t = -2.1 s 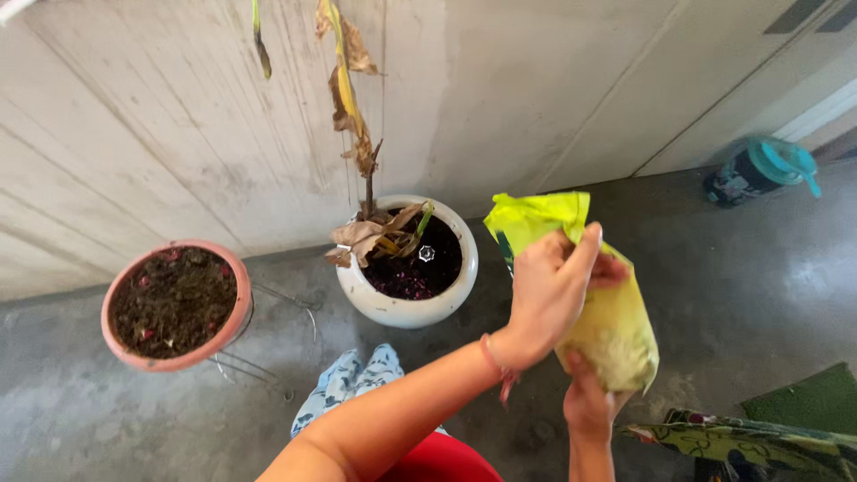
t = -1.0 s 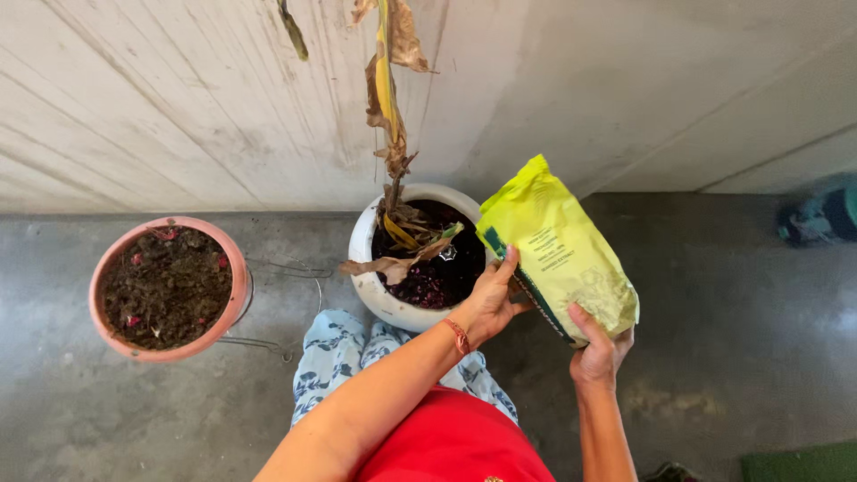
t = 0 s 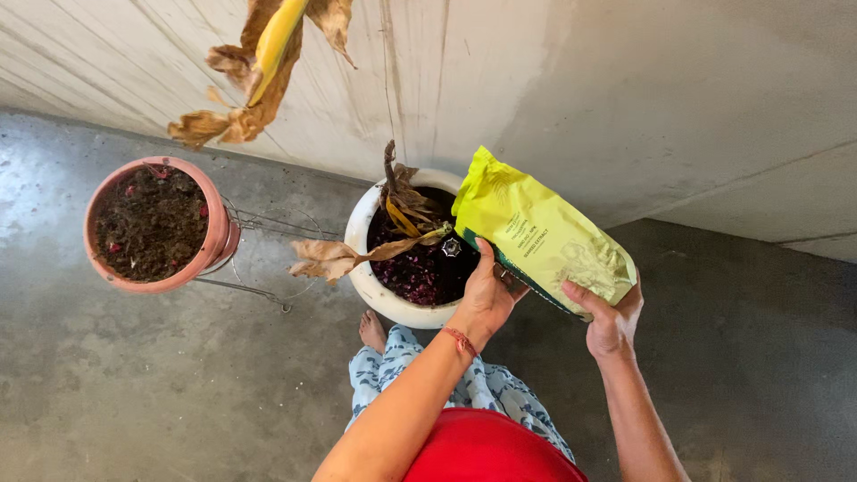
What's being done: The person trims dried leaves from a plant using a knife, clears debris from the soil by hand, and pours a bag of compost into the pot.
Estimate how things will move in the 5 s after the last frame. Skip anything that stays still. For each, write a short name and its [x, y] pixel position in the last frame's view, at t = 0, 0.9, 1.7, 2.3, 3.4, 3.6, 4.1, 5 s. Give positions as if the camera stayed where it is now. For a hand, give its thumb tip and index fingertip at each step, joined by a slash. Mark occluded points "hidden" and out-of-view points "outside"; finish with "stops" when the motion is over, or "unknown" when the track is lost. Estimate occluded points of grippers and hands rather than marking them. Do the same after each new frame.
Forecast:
yellow-green vermicompost bag: [542, 234] [553, 229] [544, 228] [539, 230] [533, 223] [530, 222] [528, 226] [587, 258]
left hand: [481, 240]/[513, 241] [479, 236]/[508, 233] [466, 232]/[496, 222] [456, 236]/[486, 224] [468, 242]/[503, 229] [470, 244]/[503, 231] [455, 238]/[488, 222] [518, 249]/[529, 241]
right hand: [569, 288]/[600, 256] [581, 282]/[613, 247] [577, 274]/[606, 245] [574, 274]/[603, 246] [561, 268]/[593, 246] [557, 264]/[591, 243] [560, 268]/[593, 249] [613, 314]/[608, 291]

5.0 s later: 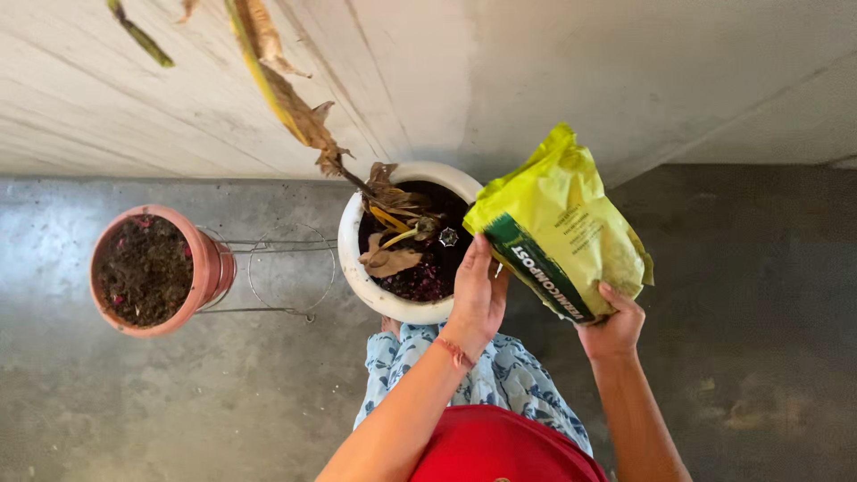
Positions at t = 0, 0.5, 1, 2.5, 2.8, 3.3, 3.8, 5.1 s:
yellow-green vermicompost bag: [562, 230] [607, 259] [617, 261] [615, 264] [610, 263] [572, 265] [513, 274] [439, 178]
left hand: [479, 238]/[494, 225] [570, 279]/[561, 247] [585, 290]/[566, 245] [583, 297]/[563, 257] [577, 298]/[553, 253] [521, 296]/[504, 256] [444, 291]/[449, 266] [462, 315]/[462, 282]
right hand: [604, 285]/[599, 259] [638, 323]/[624, 290] [643, 325]/[631, 293] [644, 328]/[632, 297] [641, 326]/[630, 293] [617, 327]/[615, 292] [562, 346]/[583, 299] [460, 218]/[498, 190]

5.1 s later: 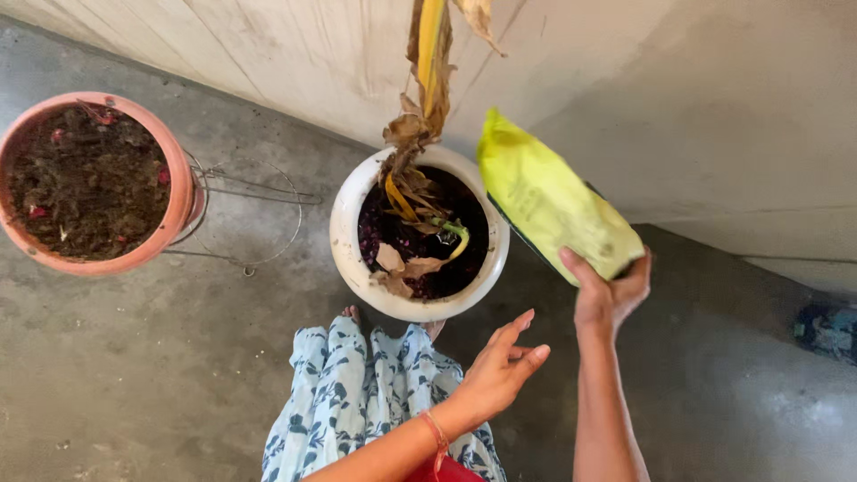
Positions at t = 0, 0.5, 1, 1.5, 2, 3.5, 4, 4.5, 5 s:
yellow-green vermicompost bag: [553, 201] [545, 195] [585, 247] [479, 296] [493, 281] [553, 271] [592, 310] [598, 310] [589, 310]
left hand: [543, 353]/[530, 312] [540, 361]/[531, 323] [508, 339]/[505, 303] [422, 297]/[451, 286] [417, 229]/[445, 229] [479, 228]/[494, 224] [511, 277]/[522, 275] [519, 278]/[531, 273] [510, 284]/[522, 277]
right hand: [570, 253]/[617, 238] [560, 245]/[603, 234] [605, 336]/[659, 306] [487, 375]/[545, 359] [479, 372]/[540, 362] [550, 361]/[618, 347] [600, 412]/[650, 386] [601, 413]/[658, 390] [588, 405]/[638, 387]

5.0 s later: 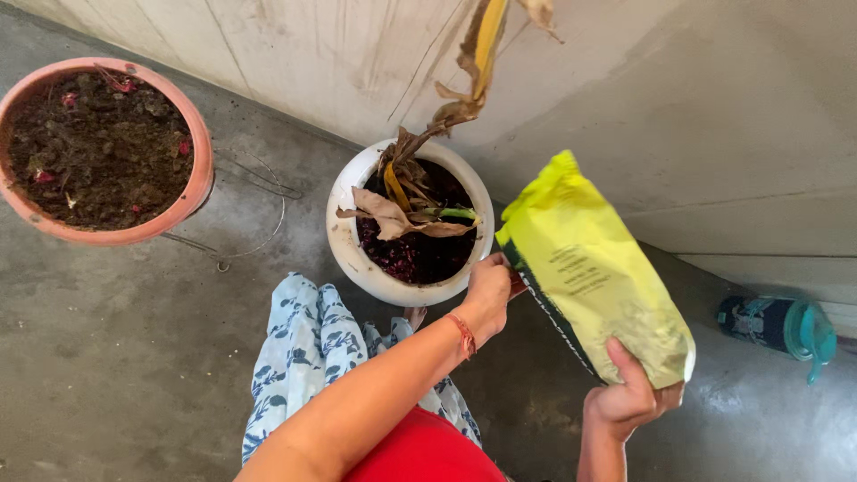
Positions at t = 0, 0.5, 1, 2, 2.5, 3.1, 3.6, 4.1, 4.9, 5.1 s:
yellow-green vermicompost bag: [593, 274] [581, 273] [592, 254] [468, 422] [280, 372] [205, 263] [171, 22] outside outside outside
left hand: [514, 264]/[524, 257] [511, 247]/[524, 246] [510, 238]/[522, 239] outside outside unknown
right hand: [610, 342]/[646, 324] [584, 341]/[644, 333] [602, 343]/[656, 335] [441, 472]/[432, 434] [220, 432]/[170, 387] [139, 326]/[187, 279] [96, 71]/[124, 47] outside outside outside

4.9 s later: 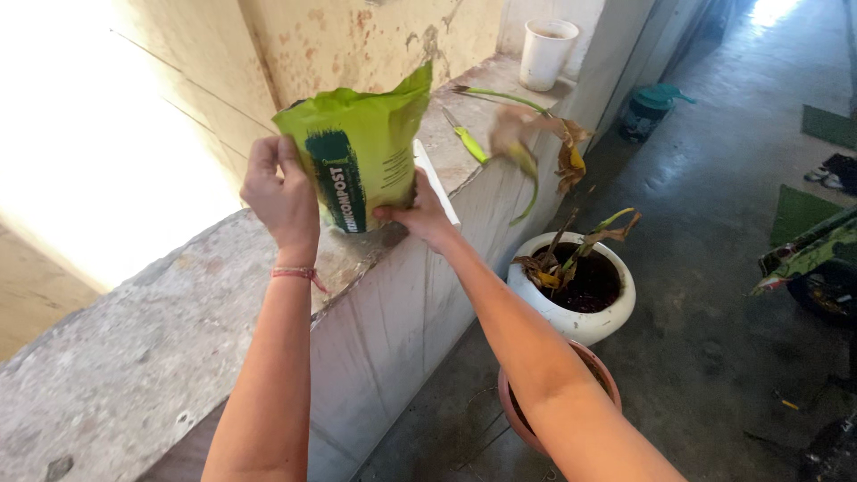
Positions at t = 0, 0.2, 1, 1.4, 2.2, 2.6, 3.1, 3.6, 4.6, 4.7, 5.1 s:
yellow-green vermicompost bag: [359, 158] [344, 158] [311, 154] [301, 146] [320, 211] [320, 211] hidden hidden hidden hidden hidden
white plastic knife: [434, 181] [434, 181] [419, 189] [473, 255] [616, 452] [639, 462] outside [603, 469] [604, 426] [624, 427] [601, 441]
left hand: [282, 137]/[290, 152] [274, 142]/[282, 161] [266, 188]/[253, 170] [257, 206]/[241, 186] [419, 438]/[396, 401] outside/[489, 443] outside outside outside outside outside/[558, 474]
right hand: [375, 210]/[400, 164] [376, 224]/[405, 187] [414, 228]/[431, 206] [476, 306]/[487, 281] outside outside outside outside [625, 455]/[620, 443] [633, 451]/[631, 438] [621, 465]/[615, 449]

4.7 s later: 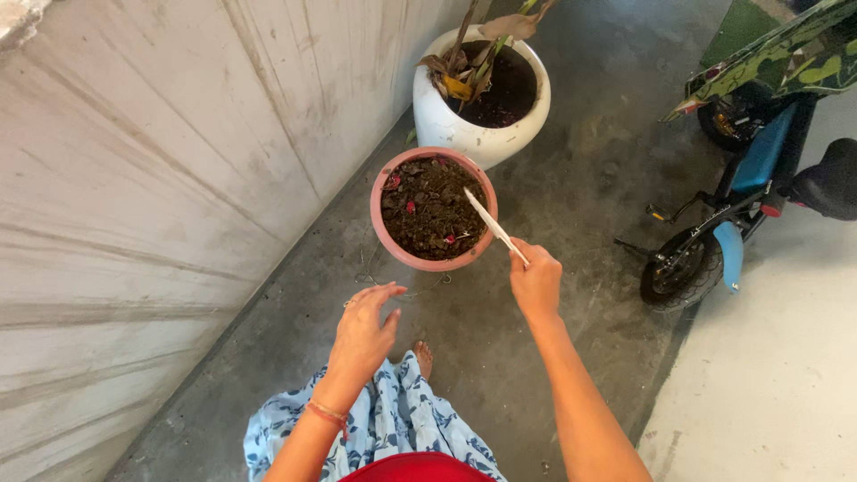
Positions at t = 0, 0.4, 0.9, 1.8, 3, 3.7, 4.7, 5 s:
white plastic knife: [495, 226] [468, 240] [574, 223] [619, 158] [495, 98] hidden [477, 107] [476, 106]
left hand: [397, 312]/[401, 290] [422, 298]/[424, 272] [512, 295]/[517, 265] [542, 187]/[529, 159] [481, 162]/[440, 163] [462, 167]/[432, 168] stops
right hand: [508, 252]/[508, 241] [494, 264]/[490, 251] [599, 263]/[597, 249] [646, 180]/[639, 173] [515, 99]/[509, 96] [490, 98]/[486, 101] [490, 105]/[485, 104] [491, 106]/[488, 106]

